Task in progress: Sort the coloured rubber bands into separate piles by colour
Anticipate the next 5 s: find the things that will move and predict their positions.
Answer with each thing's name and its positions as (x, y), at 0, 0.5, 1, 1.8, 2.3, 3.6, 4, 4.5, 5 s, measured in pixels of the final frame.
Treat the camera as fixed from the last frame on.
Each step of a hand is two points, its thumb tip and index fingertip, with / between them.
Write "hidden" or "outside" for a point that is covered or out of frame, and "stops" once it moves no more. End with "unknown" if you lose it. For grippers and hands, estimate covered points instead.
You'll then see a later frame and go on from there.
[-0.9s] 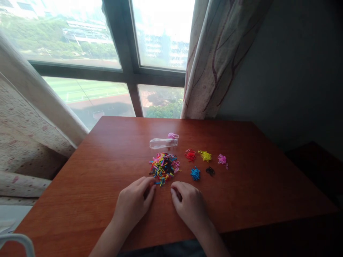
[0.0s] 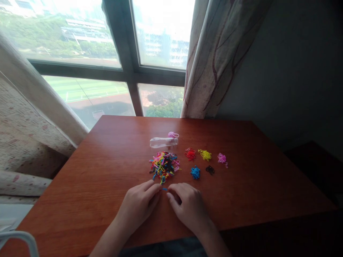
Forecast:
blue rubber band: (165, 189) (174, 181) (197, 172) hidden hidden hidden hidden hidden hidden
left hand: (157, 191)/(161, 191) (168, 182)/(170, 182) (194, 172)/(195, 172) (157, 179)/(160, 178) stops
right hand: (171, 194)/(169, 193) (173, 192)/(171, 195) (176, 194)/(173, 195) (176, 180)/(175, 172) (170, 184)/(168, 181) (177, 175)/(171, 173) (178, 176)/(173, 173) (176, 177)/(172, 176) (175, 190)/(174, 193)

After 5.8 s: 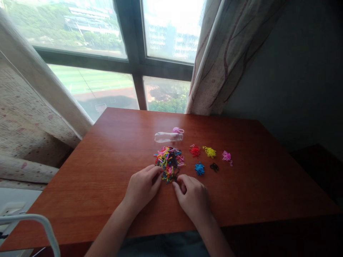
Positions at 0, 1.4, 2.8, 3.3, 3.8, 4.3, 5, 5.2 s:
black rubber band: (174, 180) (215, 168) hidden hidden hidden hidden hidden hidden
blue rubber band: hidden hidden hidden (162, 176) (198, 165) hidden hidden hidden
left hand: (161, 174)/(164, 173) (161, 174)/(163, 174) (161, 175)/(163, 175) (161, 177)/(161, 178) (195, 166)/(198, 168) (180, 163)/(182, 164) (158, 176)/(161, 173) (159, 176)/(161, 173)
right hand: (178, 183)/(178, 186) (219, 170)/(220, 172) (185, 183)/(182, 187) (184, 184)/(182, 188) (185, 186)/(183, 190) (184, 185)/(181, 187) stops

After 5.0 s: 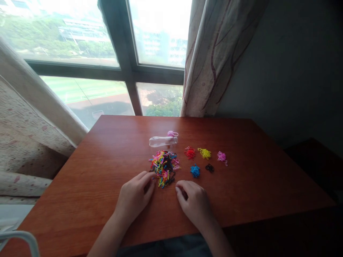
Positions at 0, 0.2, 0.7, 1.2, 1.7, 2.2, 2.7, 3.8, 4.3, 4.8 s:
yellow rubber band: hidden hidden hidden hidden hidden hidden hidden (157, 179) (185, 165) (209, 152)
left hand: (154, 181)/(156, 178) (155, 181)/(157, 178) (155, 181)/(158, 179) (155, 182)/(157, 182) (156, 182)/(157, 183) (156, 182)/(157, 183) (156, 183)/(157, 183) (154, 182)/(156, 181) (179, 166)/(181, 168) (207, 154)/(206, 153)
right hand: (180, 188)/(177, 192) (180, 188)/(177, 191) (180, 188)/(177, 192) (180, 188)/(177, 191) (180, 186)/(176, 183) (178, 183)/(174, 183) (181, 182)/(178, 182) (184, 187)/(181, 189) stops

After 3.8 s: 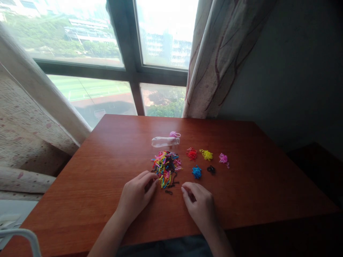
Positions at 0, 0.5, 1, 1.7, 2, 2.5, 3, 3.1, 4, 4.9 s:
yellow rubber band: (159, 179) (187, 166) (211, 154) hidden hidden hidden hidden hidden hidden hidden
black rubber band: (169, 192) (169, 192) (169, 192) (169, 192) (169, 192) (169, 192) (169, 192) (169, 192) (211, 172) hidden
left hand: (156, 181)/(157, 181) (181, 167)/(183, 168) (209, 156)/(208, 154) (167, 173)/(169, 174) (157, 181)/(159, 182) (158, 185)/(161, 185) (158, 186)/(160, 185) (158, 185)/(160, 185) (158, 185)/(160, 185) (160, 188)/(160, 186)
right hand: (186, 188)/(182, 190) (184, 189)/(180, 191) (184, 189)/(180, 190) (183, 190)/(179, 192) (183, 190)/(178, 191) (176, 194)/(173, 193) (174, 195)/(172, 198) (175, 195)/(173, 198) (214, 175)/(213, 177) (187, 186)/(184, 189)

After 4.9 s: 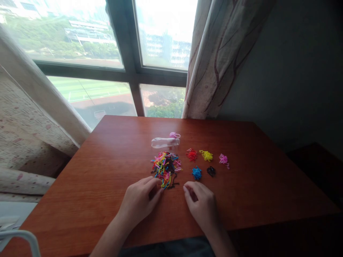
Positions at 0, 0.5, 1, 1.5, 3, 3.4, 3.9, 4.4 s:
yellow rubber band: hidden hidden hidden (162, 183) (211, 154) hidden hidden hidden
left hand: (160, 189)/(160, 188) (158, 189)/(159, 188) (157, 186)/(159, 186) (157, 186)/(160, 187) (207, 154)/(207, 153) (195, 162)/(195, 164) (153, 168)/(155, 168) (156, 180)/(158, 180)
right hand: (187, 188)/(184, 191) (181, 190)/(179, 193) (181, 190)/(178, 193) (181, 190)/(178, 194) (181, 190)/(178, 194) (181, 191)/(177, 193) (182, 187)/(177, 189) (177, 184)/(173, 186)

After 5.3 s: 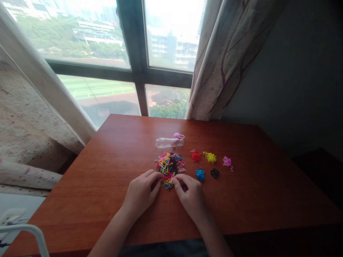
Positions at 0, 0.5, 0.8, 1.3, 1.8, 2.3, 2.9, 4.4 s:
pink rubber band: (173, 176) (172, 181) (173, 180) (232, 163) (231, 163) hidden hidden hidden
left hand: (160, 180)/(163, 180) (161, 180)/(163, 180) (160, 180)/(162, 180) (161, 180)/(163, 180) (160, 180)/(162, 180) (159, 181)/(162, 181) (156, 185)/(163, 183) (156, 187)/(162, 187)
right hand: (176, 179)/(172, 182) (175, 182)/(172, 184) (177, 181)/(174, 184) (235, 163)/(234, 163) (234, 163)/(233, 163) (191, 183)/(187, 184) (188, 186)/(182, 187) (187, 186)/(182, 187)

